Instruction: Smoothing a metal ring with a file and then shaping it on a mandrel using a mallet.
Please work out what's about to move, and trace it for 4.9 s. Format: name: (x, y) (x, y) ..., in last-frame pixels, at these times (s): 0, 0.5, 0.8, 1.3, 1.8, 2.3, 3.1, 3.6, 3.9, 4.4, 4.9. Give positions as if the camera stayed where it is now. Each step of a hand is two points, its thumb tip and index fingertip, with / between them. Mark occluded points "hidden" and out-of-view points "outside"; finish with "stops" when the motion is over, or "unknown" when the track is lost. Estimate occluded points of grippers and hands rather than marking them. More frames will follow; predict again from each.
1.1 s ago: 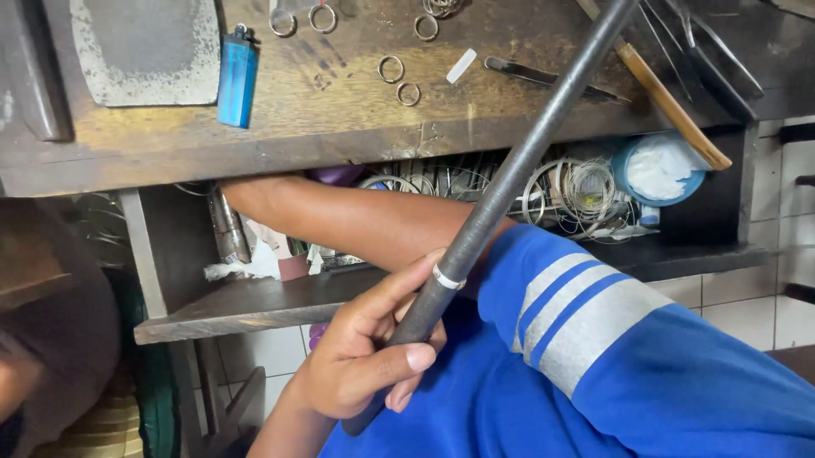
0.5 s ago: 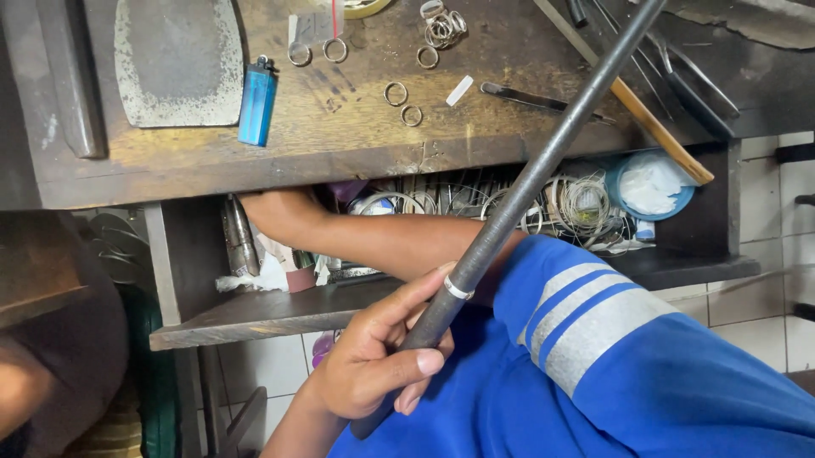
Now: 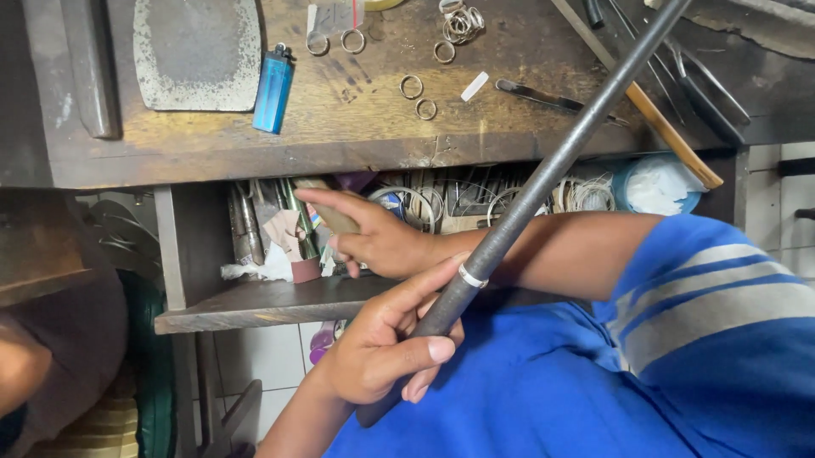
tapered steel ring mandrel: (518, 214) (465, 200) (320, 206) (450, 208) (503, 205) (506, 202) (515, 200) (554, 225) (524, 203) (506, 166) (512, 176)
wide silver ring: (472, 276) (439, 261) (329, 275) (457, 176) (519, 170) (520, 169) (530, 167) (569, 198) (544, 170) (518, 125) (528, 135)
wooden mallet: (336, 219) (372, 210) (428, 250) (689, 149) (741, 182) (757, 215) (760, 150) (684, 111) (744, 104) (686, 153) outside
left hand: (447, 348)/(460, 262) (416, 348)/(426, 242) (346, 379)/(343, 240) (446, 264)/(444, 173) (516, 246)/(515, 164) (522, 241)/(510, 154) (528, 243)/(516, 152) (548, 277)/(552, 184) (525, 244)/(536, 172) (517, 202)/(514, 130) (527, 211)/(512, 132)
right hand: (335, 241)/(298, 190) (462, 281)/(431, 223) (557, 306)/(506, 249) (683, 308)/(688, 280) (703, 262)/(736, 239) (727, 295)/(711, 247) (696, 241)/(733, 212) (601, 143)/(655, 91) (680, 195)/(716, 133) (665, 224)/(680, 190) (752, 234)/(761, 196)

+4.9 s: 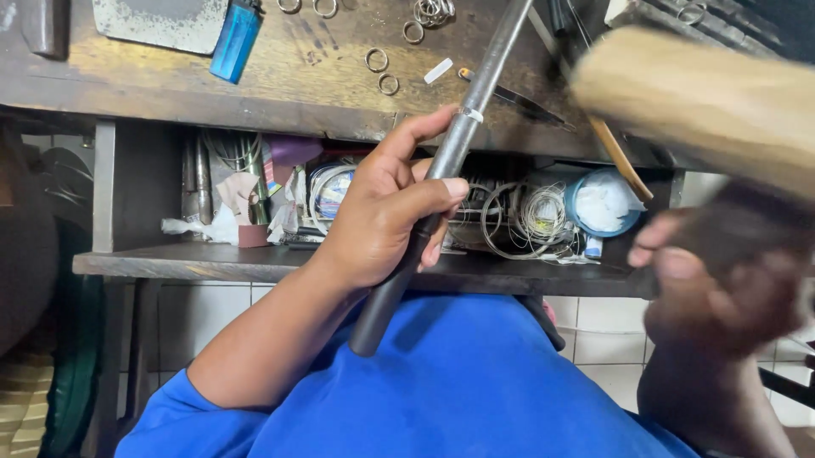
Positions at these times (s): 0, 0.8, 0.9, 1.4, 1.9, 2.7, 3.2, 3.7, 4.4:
wide silver ring: (471, 114) (470, 122) (466, 118) (466, 124) (462, 123) (473, 131) (467, 129) (466, 126) (456, 130)
wooden mallet: (726, 159) (615, 208) (646, 193) (693, 208) (660, 199) (641, 185) (726, 165) (647, 204) (643, 201)
left hand: (461, 185)/(460, 113) (467, 194)/(460, 123) (466, 191)/(458, 120) (463, 196)/(456, 126) (453, 193)/(449, 129) (443, 190)/(457, 145) (457, 194)/(459, 139) (444, 179)/(467, 140) (450, 179)/(458, 138)
right hand: (661, 239)/(675, 208) (617, 240)/(637, 234) (610, 239)/(630, 212) (617, 289)/(630, 243) (622, 257)/(632, 224) (635, 263)/(633, 249) (659, 259)/(653, 252) (612, 254)/(626, 227) (607, 253)/(620, 226)

